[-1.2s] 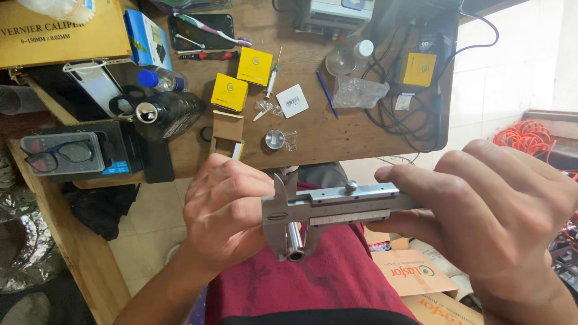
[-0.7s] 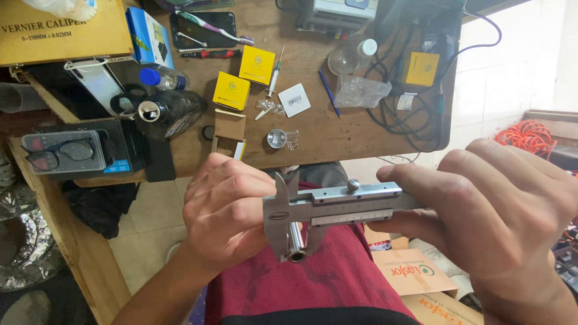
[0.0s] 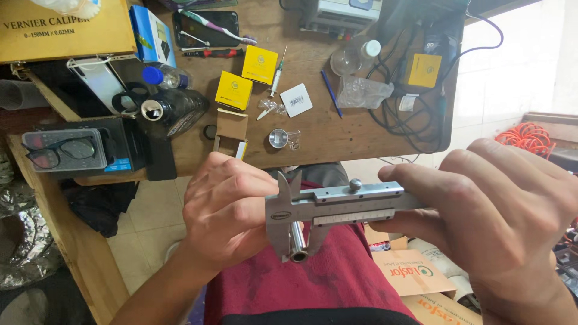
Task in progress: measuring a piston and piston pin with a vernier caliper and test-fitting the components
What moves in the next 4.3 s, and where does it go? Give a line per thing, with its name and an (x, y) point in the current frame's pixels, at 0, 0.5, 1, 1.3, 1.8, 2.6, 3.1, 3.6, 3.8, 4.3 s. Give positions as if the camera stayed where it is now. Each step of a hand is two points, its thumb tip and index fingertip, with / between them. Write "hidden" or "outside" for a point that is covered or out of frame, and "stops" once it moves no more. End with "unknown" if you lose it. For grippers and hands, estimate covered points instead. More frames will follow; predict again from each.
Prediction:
steel vernier caliper: (345, 206) (345, 207) (345, 202) (344, 199) (349, 195) (353, 197) (353, 201) stops
left hand: (287, 219)/(276, 209) (289, 221)/(276, 210) (293, 221)/(282, 208) (289, 214)/(281, 208) (294, 221)/(286, 208) (302, 222)/(291, 210) (306, 228)/(288, 215) (303, 232)/(287, 218) stops
right hand: (376, 220)/(394, 158) (373, 219)/(393, 158) (372, 215)/(393, 158) (365, 215)/(391, 156) (371, 208)/(394, 153) (373, 210)/(403, 155) (373, 216)/(402, 161) (374, 222)/(403, 164) (378, 223)/(402, 166) (378, 224)/(405, 167)

